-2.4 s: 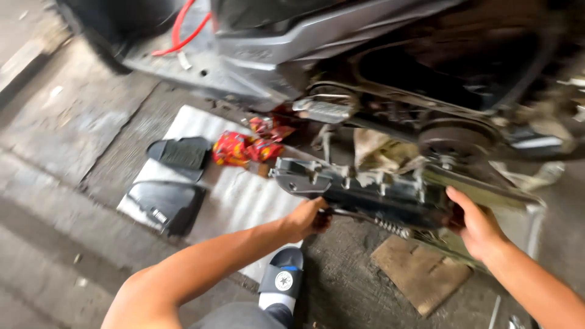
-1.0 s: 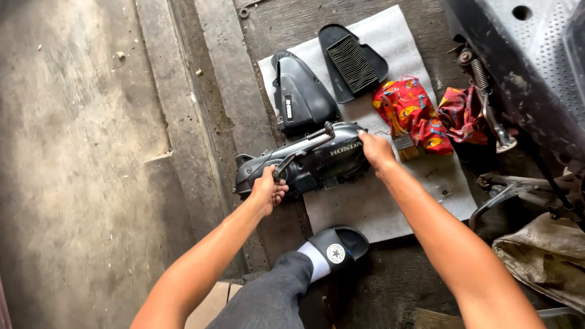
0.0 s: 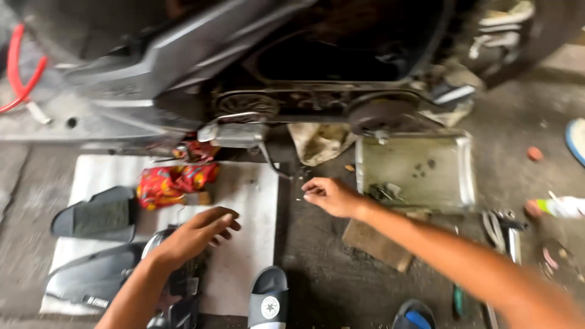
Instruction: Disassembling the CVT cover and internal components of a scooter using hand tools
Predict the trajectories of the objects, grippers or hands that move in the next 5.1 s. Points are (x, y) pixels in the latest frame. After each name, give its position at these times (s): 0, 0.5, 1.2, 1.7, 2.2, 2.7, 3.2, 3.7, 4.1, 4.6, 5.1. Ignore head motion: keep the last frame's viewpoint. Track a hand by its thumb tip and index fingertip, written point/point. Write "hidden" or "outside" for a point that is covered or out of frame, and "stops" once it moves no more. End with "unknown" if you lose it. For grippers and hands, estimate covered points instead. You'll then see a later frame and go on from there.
metal tray with bolts: (416, 171) (416, 171) (416, 171) (416, 171) (416, 171) (416, 171) (416, 171) (474, 160) (477, 153) (486, 146) (463, 136)
left hand: (228, 216)/(235, 215) (200, 277)/(204, 277) (211, 311)/(209, 309) (300, 219)/(298, 205) (327, 225)/(326, 225) (344, 239)/(342, 239) (348, 197)/(337, 186) (384, 187)/(375, 171) (412, 184)/(405, 166) (445, 178)/(434, 162) (461, 243)/(453, 235)
right hand: (307, 198)/(303, 189) (393, 217)/(385, 209) (362, 246)/(359, 239) (438, 200)/(431, 192) (514, 205)/(501, 193) (561, 201)/(549, 195) (537, 223)/(535, 212) (491, 218)/(494, 200) (528, 256)/(531, 248) (530, 267)/(533, 260) (522, 242)/(527, 248)

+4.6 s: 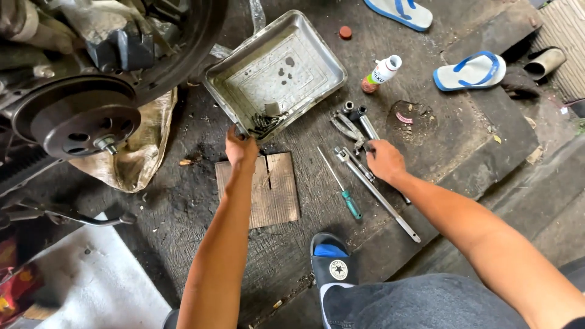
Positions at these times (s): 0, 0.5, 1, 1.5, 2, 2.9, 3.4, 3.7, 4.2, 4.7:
Y-shaped clutch holder tool: (350, 130) (340, 129) (196, 175) (153, 187) (157, 186) (163, 185) (164, 187) (146, 170) (102, 166) (94, 164)
left hand: (250, 136)/(235, 127) (280, 195)/(277, 188) (188, 190)/(182, 185) (128, 198)/(119, 213) (131, 196)/(124, 211) (143, 195)/(133, 210) (141, 200)/(132, 218) (139, 199)/(125, 207) (94, 196)/(71, 196) (89, 178)/(73, 190)
right hand: (368, 154)/(370, 146) (347, 142)/(357, 141) (220, 194)/(217, 181) (159, 179)/(178, 199) (171, 183)/(195, 201) (169, 194)/(179, 199) (165, 193)/(182, 197) (141, 190)/(136, 166) (89, 182)/(92, 169) (64, 185)/(77, 168)

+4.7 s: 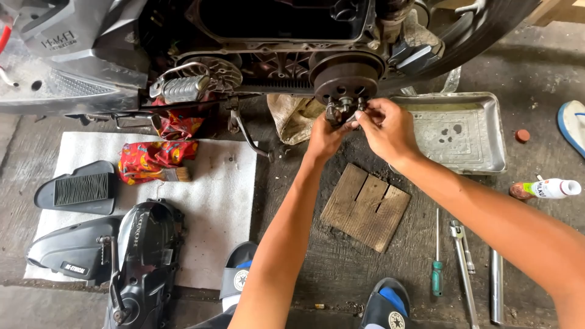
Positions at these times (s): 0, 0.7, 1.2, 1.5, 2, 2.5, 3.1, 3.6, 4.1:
Y-shaped clutch holder tool: (340, 112) (346, 116) (347, 115) (350, 113) (345, 117) (338, 117) (335, 119) (330, 111) (321, 116)
chrome pipe: (496, 279) (496, 279) (496, 279) (496, 279) (496, 279) (563, 274) (313, 222) (257, 178) (216, 146)
left hand: (369, 120)/(349, 120) (367, 125)/(346, 123) (366, 125)/(346, 123) (366, 121)/(346, 118) (344, 135)/(328, 114) (329, 135)/(311, 127) (318, 132)/(315, 118) (302, 114)/(294, 119) (302, 122)/(298, 110)
right hand: (355, 114)/(363, 110) (369, 125)/(347, 142) (358, 132)/(355, 127) (375, 148)/(371, 141) (513, 263)/(529, 262) (532, 279)/(545, 278) (309, 236)/(319, 224) (236, 184)/(242, 173) (241, 164)/(245, 156)

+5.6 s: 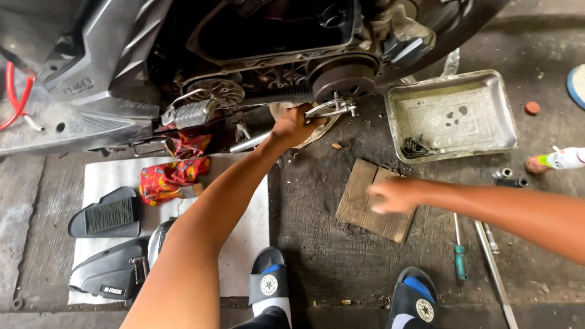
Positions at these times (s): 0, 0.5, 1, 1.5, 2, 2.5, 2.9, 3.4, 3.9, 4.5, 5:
Y-shaped clutch holder tool: (324, 110) (336, 106) (342, 105) (347, 100) (343, 109) stops
long steel breaker bar: (494, 271) (494, 271) (511, 265) (518, 270) (543, 248) (460, 264) (467, 259) (456, 248) (470, 246) (471, 210) (473, 220)
black deep socket: (512, 183) (512, 183) (512, 183) (512, 183) (512, 183) (512, 183) (512, 183) (512, 183) (530, 188) (489, 226) (495, 228)
left hand: (319, 117)/(318, 113) (325, 120)/(323, 107) (338, 124)/(331, 108) (344, 113)/(337, 104) (356, 149)/(344, 140) (381, 201)/(402, 210) (401, 195)/(403, 210) (393, 194)/(406, 205) (442, 189)/(455, 206) (483, 182)/(497, 218) (507, 192)/(515, 200)
right hand: (378, 211)/(372, 196) (501, 267)/(503, 257) (491, 261)/(498, 261) (513, 265)/(523, 266) (536, 250)/(537, 250) (453, 261)/(456, 252) (457, 253)/(459, 244) (482, 229)/(485, 225) (536, 193)/(552, 183) (531, 232)/(520, 207) (533, 227)/(521, 219)

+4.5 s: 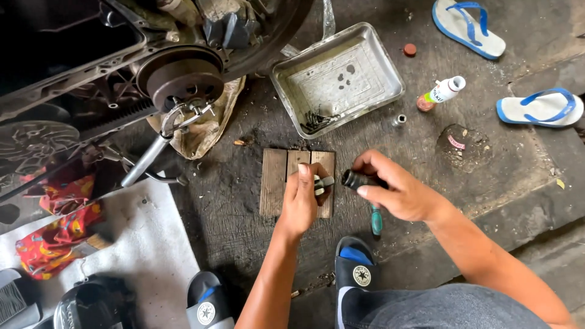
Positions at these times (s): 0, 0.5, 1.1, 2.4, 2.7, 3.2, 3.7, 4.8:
long steel breaker bar: (322, 184) (323, 194) (318, 183) (272, 155) (264, 147) (278, 124) (276, 117) (301, 114)
black deep socket: (364, 181) (363, 184) (352, 176) (201, 137) (197, 137) (198, 140) (182, 132) hidden
left hand: (298, 163)/(329, 190) (320, 165)/(333, 168) (295, 153)/(319, 153) (177, 150)/(185, 152) (174, 143)/(181, 152) (182, 134)/(203, 139) (170, 118)/(137, 120) (165, 123)/(136, 122)
right hand: (361, 191)/(351, 168) (350, 191)/(342, 185) (346, 155)/(349, 177) (302, 159)/(310, 160) (299, 150)/(304, 150) (307, 121)/(326, 116) (311, 109)/(322, 107) (364, 39)/(337, 55)

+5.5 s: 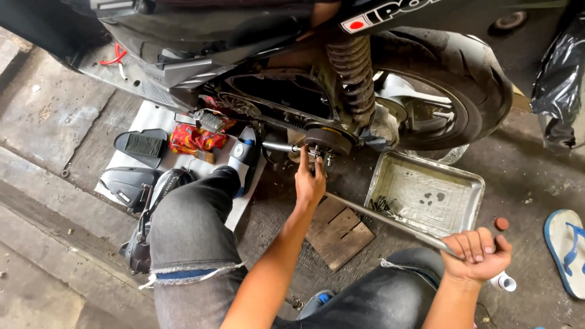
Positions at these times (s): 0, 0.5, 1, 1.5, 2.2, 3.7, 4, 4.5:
long steel breaker bar: (398, 225) (402, 225) (391, 217) (260, 167) (234, 197) (353, 236) (373, 257) (336, 227)
black deep socket: hidden hidden (323, 170) (317, 163) (317, 184) (320, 190) (335, 189) hidden
left hand: (318, 160)/(304, 144) (316, 161)/(304, 145) (312, 164)/(301, 148) (308, 164)/(319, 166) (310, 179)/(324, 188) (325, 195)/(325, 200) (342, 196)/(341, 198) (312, 239)/(321, 217)
right hand: (502, 235)/(492, 253) (532, 239)/(507, 252) (487, 241)/(463, 251) (207, 173)/(218, 179) (195, 205)/(193, 193) (356, 254)/(363, 249) (360, 236)/(362, 245) (333, 229)/(333, 234)

